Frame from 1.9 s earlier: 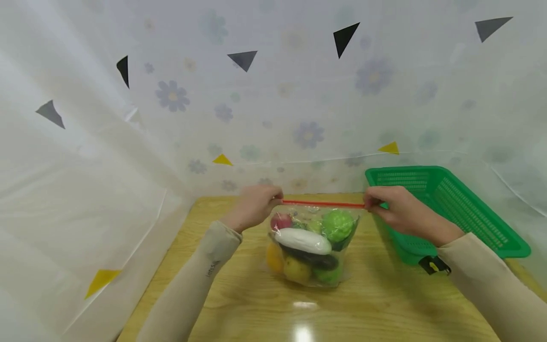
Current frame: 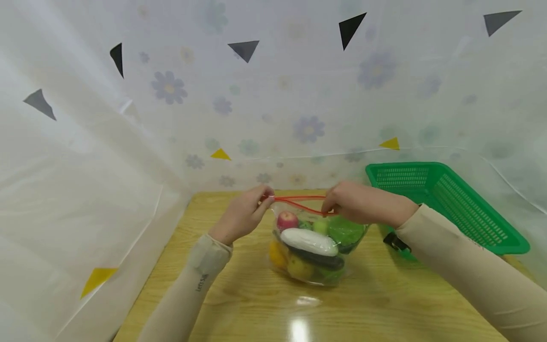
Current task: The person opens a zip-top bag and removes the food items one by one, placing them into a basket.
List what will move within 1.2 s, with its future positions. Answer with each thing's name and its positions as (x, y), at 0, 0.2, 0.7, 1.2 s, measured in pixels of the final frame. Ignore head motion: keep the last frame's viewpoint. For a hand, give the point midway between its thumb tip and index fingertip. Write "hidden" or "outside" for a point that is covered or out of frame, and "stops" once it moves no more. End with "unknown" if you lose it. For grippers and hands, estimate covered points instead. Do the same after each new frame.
right hand: (328, 215) (333, 220) (337, 223) (339, 228)

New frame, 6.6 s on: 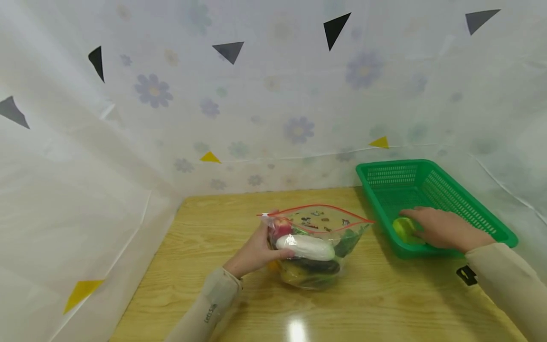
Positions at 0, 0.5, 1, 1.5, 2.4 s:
right hand: (406, 223) (333, 217) (292, 224) (285, 229) (290, 223)

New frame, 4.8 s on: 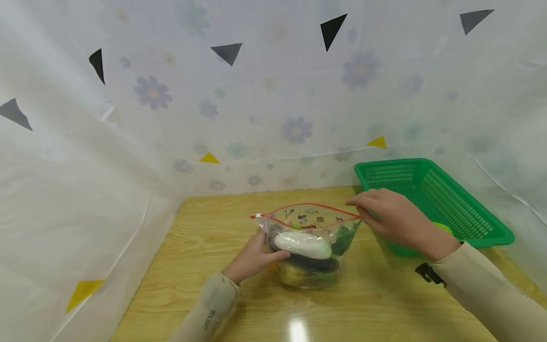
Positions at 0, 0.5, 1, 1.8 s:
right hand: (354, 211) (310, 226) (303, 231) (301, 241)

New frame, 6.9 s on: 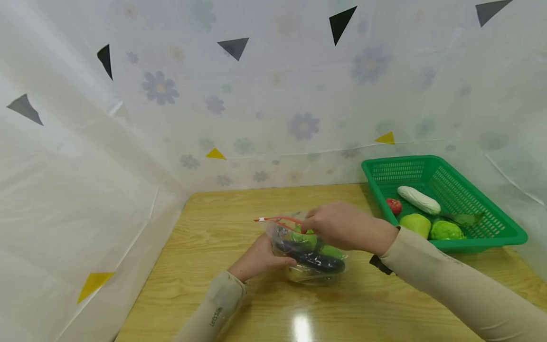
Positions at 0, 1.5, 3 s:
bumpy green vegetable: (303, 238) (306, 232) (316, 217)
right hand: (312, 235) (305, 233) (320, 220)

